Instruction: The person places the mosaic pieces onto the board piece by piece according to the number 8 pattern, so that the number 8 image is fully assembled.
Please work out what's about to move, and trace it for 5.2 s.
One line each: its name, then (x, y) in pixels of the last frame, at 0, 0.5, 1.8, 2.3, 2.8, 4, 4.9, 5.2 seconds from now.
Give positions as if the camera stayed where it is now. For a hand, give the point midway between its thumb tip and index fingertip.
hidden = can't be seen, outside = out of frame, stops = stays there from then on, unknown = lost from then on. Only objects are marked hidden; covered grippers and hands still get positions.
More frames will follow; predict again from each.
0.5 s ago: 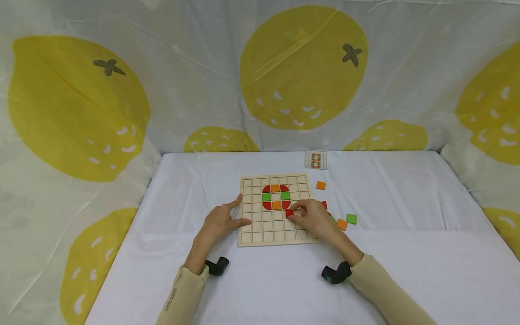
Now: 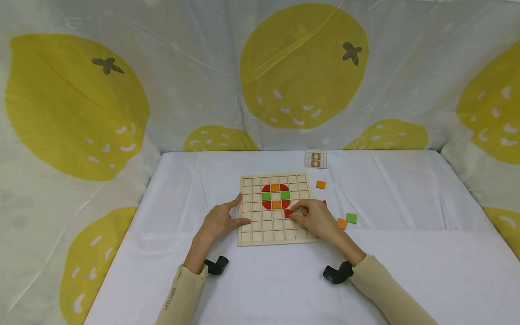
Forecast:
orange square mosaic piece: (321, 184) (321, 184) (321, 184) (321, 184) (321, 184) (319, 185) (317, 188) (300, 198)
right hand: (281, 216) (280, 216) (304, 205) (317, 199) (321, 194) (315, 187) (311, 189) (294, 199)

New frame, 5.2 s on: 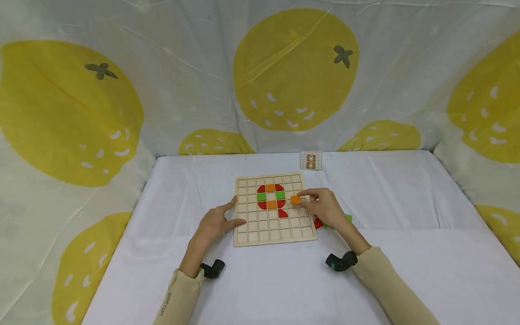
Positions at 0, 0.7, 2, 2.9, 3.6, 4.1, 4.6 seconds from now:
orange square mosaic piece: (295, 200) (274, 213) stops
red quarter-circle mosaic piece: (318, 206) (318, 206) (318, 206) (318, 206) (318, 205) (314, 202) (305, 201)
right hand: (289, 201) (268, 214) (274, 213) (314, 208) (314, 206) (309, 203) (299, 201)

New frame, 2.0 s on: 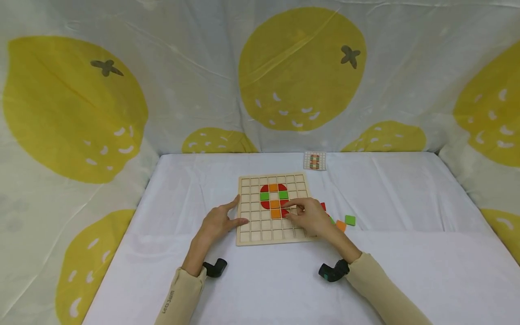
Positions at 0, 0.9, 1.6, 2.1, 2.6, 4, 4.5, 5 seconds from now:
red quarter-circle mosaic piece: (323, 206) (323, 206) (321, 205) (318, 202) (308, 201) (267, 215) stops
right hand: (277, 213) (318, 209) (317, 207) (313, 204) (302, 202) (260, 215) stops

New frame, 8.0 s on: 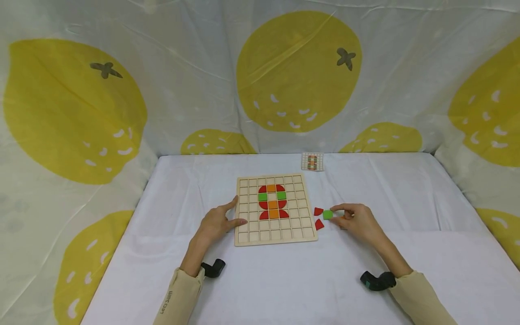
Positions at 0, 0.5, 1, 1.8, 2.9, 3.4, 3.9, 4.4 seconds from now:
green square mosaic piece: (328, 215) (309, 218) (288, 222) stops
right hand: (324, 218) (304, 220) (282, 224) (280, 224) (316, 217) (319, 223) (312, 226) (318, 224)

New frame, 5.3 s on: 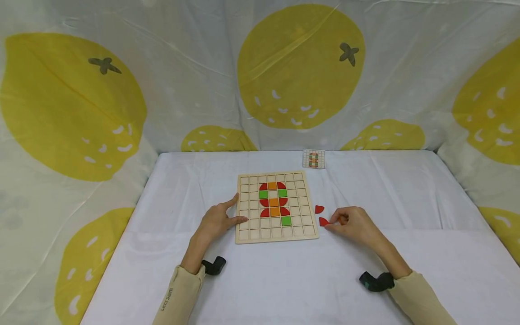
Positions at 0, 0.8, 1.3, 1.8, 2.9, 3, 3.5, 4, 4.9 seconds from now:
red quarter-circle mosaic piece: (323, 221) (327, 224) (331, 224) (331, 222) (302, 229) (297, 230) (290, 230) stops
right hand: (322, 228) (319, 228) (325, 227) (325, 226) (294, 232) (289, 233) (282, 232) (279, 233) (313, 211)

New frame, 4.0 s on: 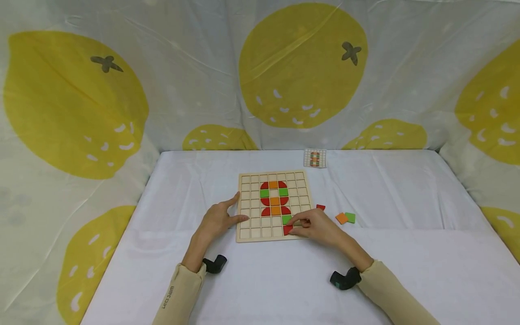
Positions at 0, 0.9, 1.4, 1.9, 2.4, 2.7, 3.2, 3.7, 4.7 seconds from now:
orange square mosaic piece: (341, 218) (341, 218) (341, 218) (341, 218) (339, 217) (336, 216) (321, 212) (289, 225) (277, 231)
right hand: (280, 232) (314, 210) (318, 211) (330, 216) (334, 220) (332, 218) (316, 215) (284, 228) (272, 233)

